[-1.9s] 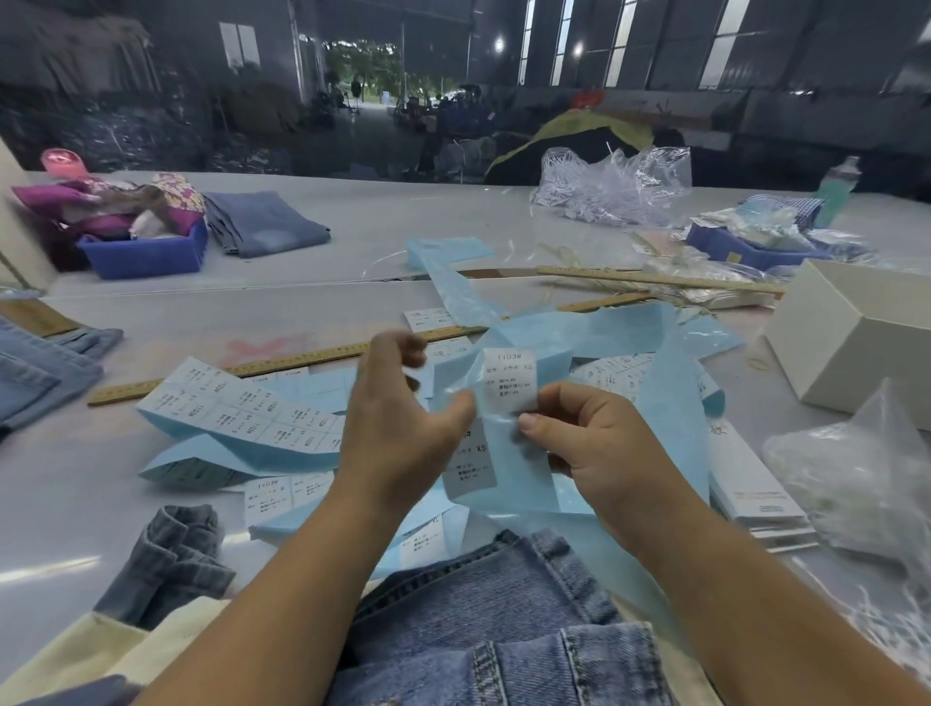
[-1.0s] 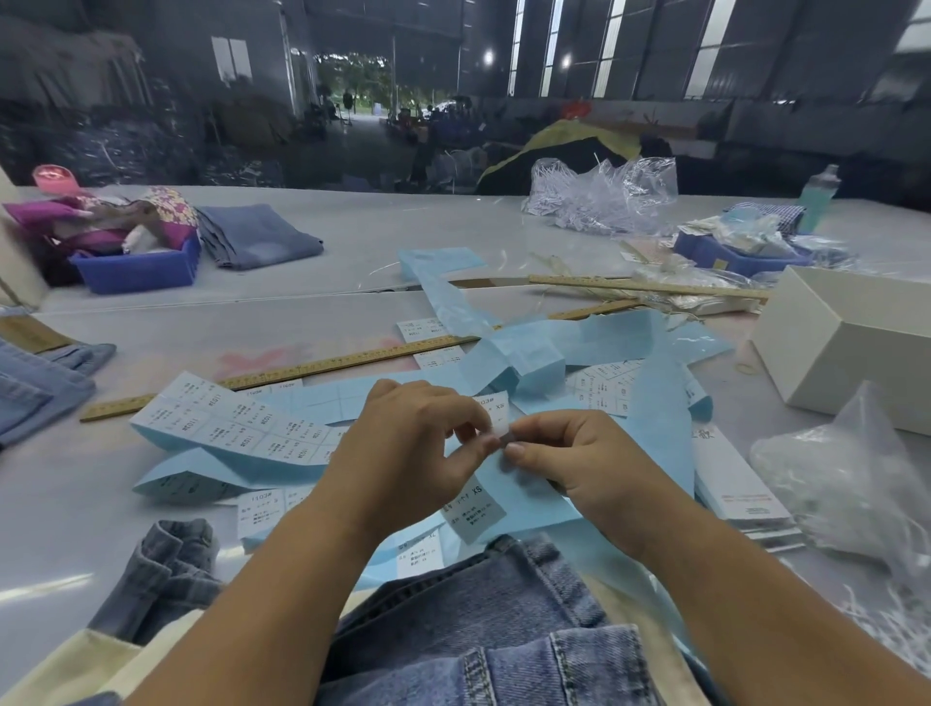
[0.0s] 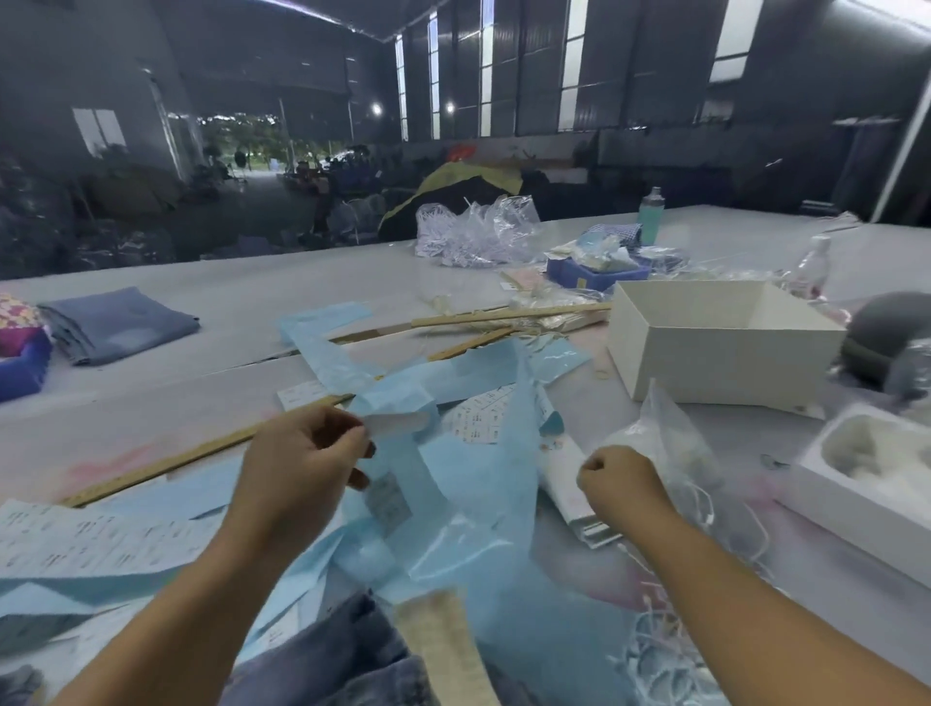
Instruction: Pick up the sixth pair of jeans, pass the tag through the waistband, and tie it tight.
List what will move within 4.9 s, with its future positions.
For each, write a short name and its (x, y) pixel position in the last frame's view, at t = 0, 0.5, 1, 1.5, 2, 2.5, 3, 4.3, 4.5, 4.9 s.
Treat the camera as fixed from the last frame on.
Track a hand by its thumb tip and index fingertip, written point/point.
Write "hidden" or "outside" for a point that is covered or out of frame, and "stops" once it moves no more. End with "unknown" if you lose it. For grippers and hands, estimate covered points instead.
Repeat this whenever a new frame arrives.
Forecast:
small white size sticker: (393, 424) (576, 427) (568, 457) (572, 446) (572, 462) (583, 458) (566, 455) (594, 490) (594, 495) (588, 489)
white hang tag with size sticker: (566, 477) (566, 477) (581, 461) (579, 456) (578, 451) (578, 447) (565, 453) (596, 489) stops
left hand: (360, 428)/(372, 432) (562, 472)/(582, 449) (575, 491)/(567, 444) (566, 476)/(563, 452) (561, 461)/(556, 440) (579, 476)/(571, 488) (566, 455)/(536, 433) (600, 495)/(593, 493) (597, 493)/(592, 487) (601, 487)/(593, 481)
right hand: (593, 484)/(584, 493) (586, 491)/(603, 490) (602, 480)/(608, 491) (597, 473)/(591, 478) (593, 472)/(588, 472) (605, 478)/(595, 481) (598, 482)/(592, 489) (607, 477)/(634, 449) (602, 485)/(617, 492) (608, 478)/(610, 493)

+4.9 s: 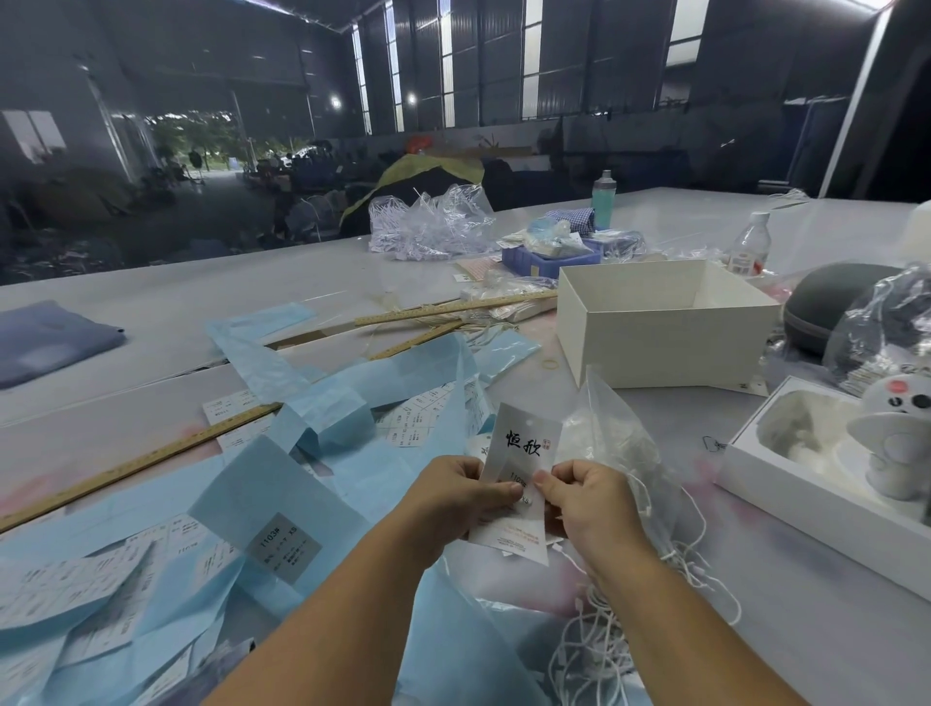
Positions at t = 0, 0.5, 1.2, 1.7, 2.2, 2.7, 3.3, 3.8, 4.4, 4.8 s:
small white size sticker: (514, 491) (524, 495) (536, 501) (550, 483) (521, 493) (485, 500) (480, 501) (502, 478) hidden hidden
white hang tag with size sticker: (516, 485) (524, 495) (536, 489) (558, 472) (526, 486) (485, 490) (481, 492) (501, 470) outside hidden
plain white hang tag: hidden (479, 503) (487, 495) (493, 489) (503, 500) (513, 512) stops
white tag string: hidden hidden hidden hidden hidden hidden hidden (609, 444) outside hidden
left hand: (524, 487)/(519, 481) (510, 483)/(506, 488) (528, 480)/(536, 489) (518, 465)/(510, 481) (520, 457)/(534, 479) (501, 466)/(497, 466) (496, 466)/(494, 468) (490, 454)/(455, 397) outside unknown
right hand: (536, 476)/(537, 492) (551, 469)/(551, 494) (566, 472)/(571, 507) (586, 462)/(590, 493) (560, 472)/(561, 494) (630, 519)/(626, 492) (579, 546)/(571, 528) (623, 408)/(609, 428) unknown

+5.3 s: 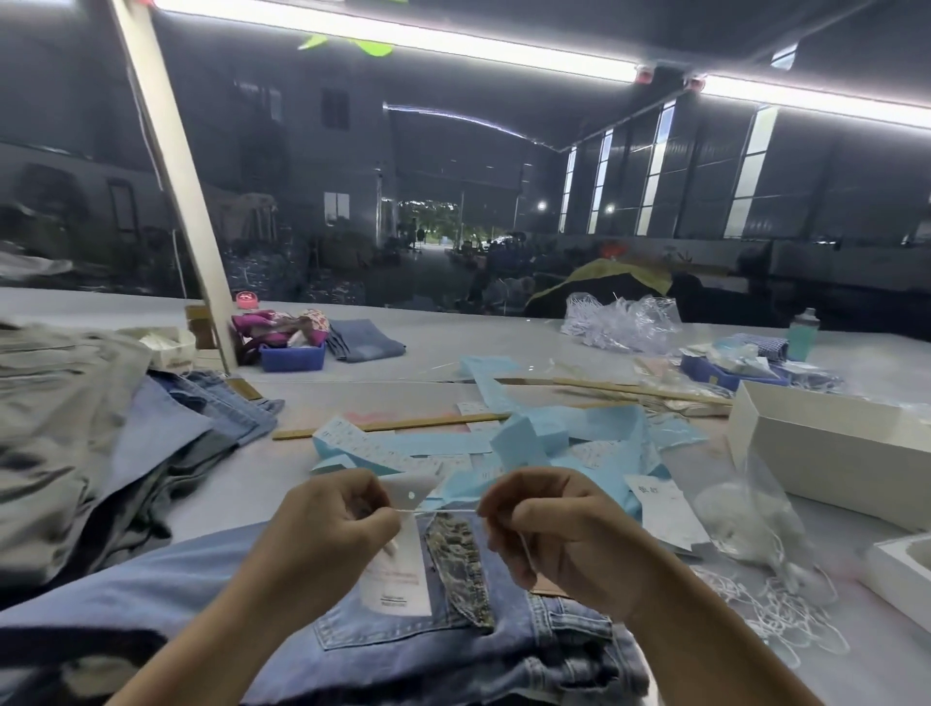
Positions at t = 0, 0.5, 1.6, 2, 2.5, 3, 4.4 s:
small white size sticker: hidden hidden (531, 662) (534, 687) (551, 696) outside hidden
white hang tag with size sticker: (397, 550) (409, 596) (531, 657) (534, 674) (551, 689) outside outside
white tag string: (436, 511) (459, 563) (555, 567) (555, 575) (556, 586) (556, 597) (614, 598)
left hand: (387, 513)/(385, 535) (401, 560)/(401, 578) (553, 585)/(560, 567) (542, 597)/(577, 558) (543, 614)/(607, 576) (534, 596)/(576, 616) (600, 564)/(613, 588)
right hand: (505, 527)/(475, 519) (499, 583)/(485, 540) (564, 556)/(567, 605) (562, 554)/(568, 599) (565, 569)/(550, 593) (556, 604)/(581, 649) (610, 607)/(613, 619)

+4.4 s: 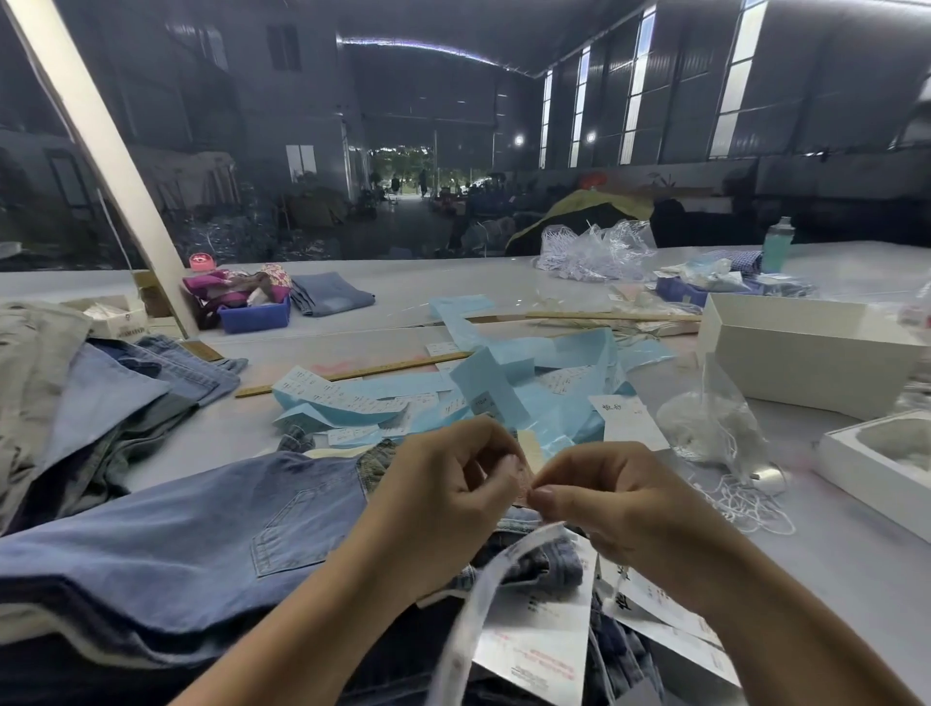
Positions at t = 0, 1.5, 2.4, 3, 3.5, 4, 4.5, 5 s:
small white size sticker: hidden (478, 637) (520, 611) (640, 657) (622, 654) (535, 628) (508, 641) (511, 640)
white hang tag with size sticker: (473, 619) (478, 602) (523, 592) (631, 633) (611, 634) (528, 598) (507, 607) (514, 608)
white tag string: (527, 492) (450, 470) (519, 458) (535, 517) (516, 511) hidden hidden hidden
blue jeans with leather patch: (262, 527) (231, 515) (257, 515) (259, 525) (266, 522) (243, 512) (244, 520) (249, 524)
left hand: (515, 462)/(526, 483) (365, 436)/(375, 433) (497, 511)/(494, 493) (510, 507)/(522, 491) (513, 502)/(506, 502) (471, 472)/(489, 460) (476, 466)/(481, 473) (475, 471)/(483, 482)
right hand: (521, 501)/(524, 512) (446, 469)/(446, 490) (525, 454)/(519, 468) (538, 527)/(541, 532) (510, 516)/(520, 531) (485, 466)/(488, 490) (482, 467)/(475, 493) (481, 467)/(502, 498)

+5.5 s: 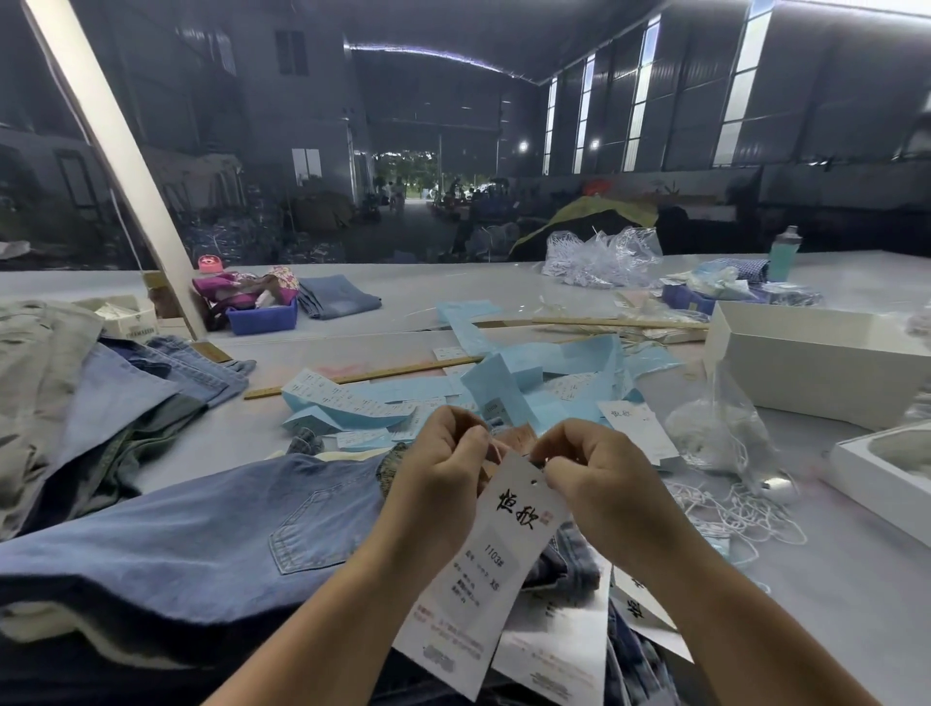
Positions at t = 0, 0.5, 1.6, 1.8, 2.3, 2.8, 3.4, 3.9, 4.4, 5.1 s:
small white size sticker: (479, 576) (481, 602) (471, 624) (464, 628) (497, 651) (527, 659) (568, 648) (574, 653) (566, 635) (564, 633)
white hang tag with size sticker: (480, 574) (479, 597) (478, 617) (476, 620) (505, 619) (530, 623) (562, 616) (570, 620) (563, 612) (561, 616)
white tag string: (512, 459) (539, 473) (514, 486) (517, 487) (525, 497) (537, 511) (526, 499) (521, 509) (525, 494) (519, 491)
left hand: (477, 427)/(487, 440) (515, 430)/(526, 445) (509, 481)/(507, 486) (513, 475)/(513, 481) (518, 460)/(525, 474) (524, 467)/(531, 479) (510, 465)/(515, 485) (501, 454)/(512, 470) (488, 427)/(495, 440) (524, 468)/(519, 442)
right hand: (549, 467)/(533, 476) (559, 487)/(551, 477) (510, 495)/(502, 477) (521, 485)/(504, 468) (528, 469)/(503, 448) (534, 464)/(519, 440) (523, 476)/(533, 465) (525, 484)/(540, 482) (536, 448)/(521, 454) (519, 474)/(535, 463)

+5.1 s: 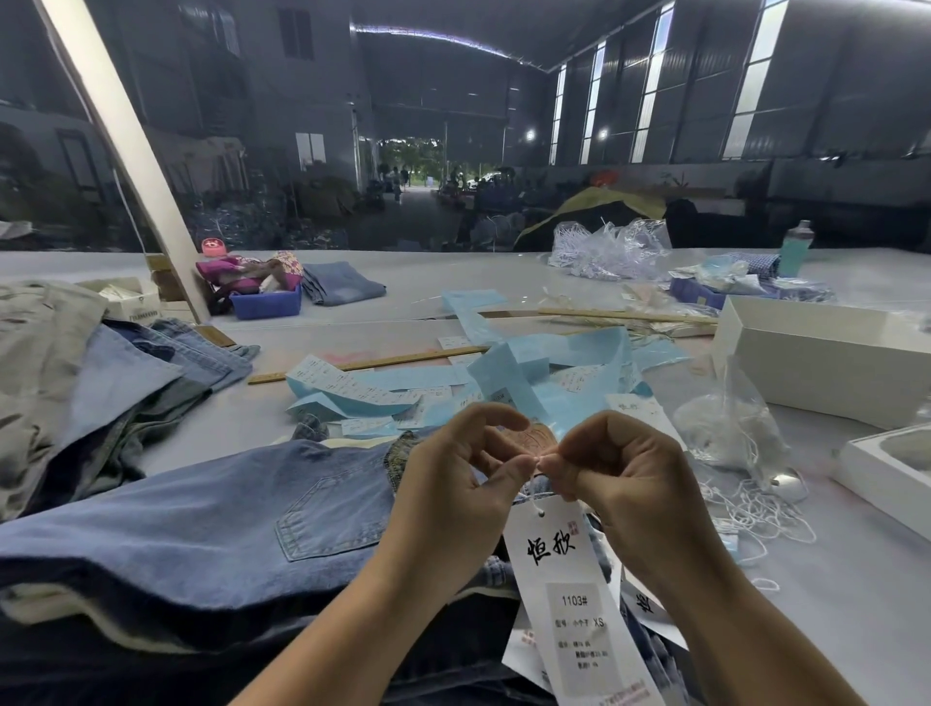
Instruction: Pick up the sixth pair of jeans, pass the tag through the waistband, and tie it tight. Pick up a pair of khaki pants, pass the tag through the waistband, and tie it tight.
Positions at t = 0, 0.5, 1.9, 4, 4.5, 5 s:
white tag string: (534, 483) (534, 488) (534, 502) hidden hidden hidden
khaki pants: (39, 386) (39, 386) (39, 386) (167, 402) (370, 474) (369, 496)
left hand: (538, 460)/(536, 433) (535, 476)/(534, 445) (536, 524)/(529, 477) (293, 563)/(291, 535) (407, 325)/(432, 358) (376, 413)/(367, 330)
right hand: (534, 466)/(551, 455) (538, 477)/(552, 477) (530, 518)/(547, 510) (324, 394)/(314, 400) (423, 529)/(423, 411) (463, 478)/(459, 408)

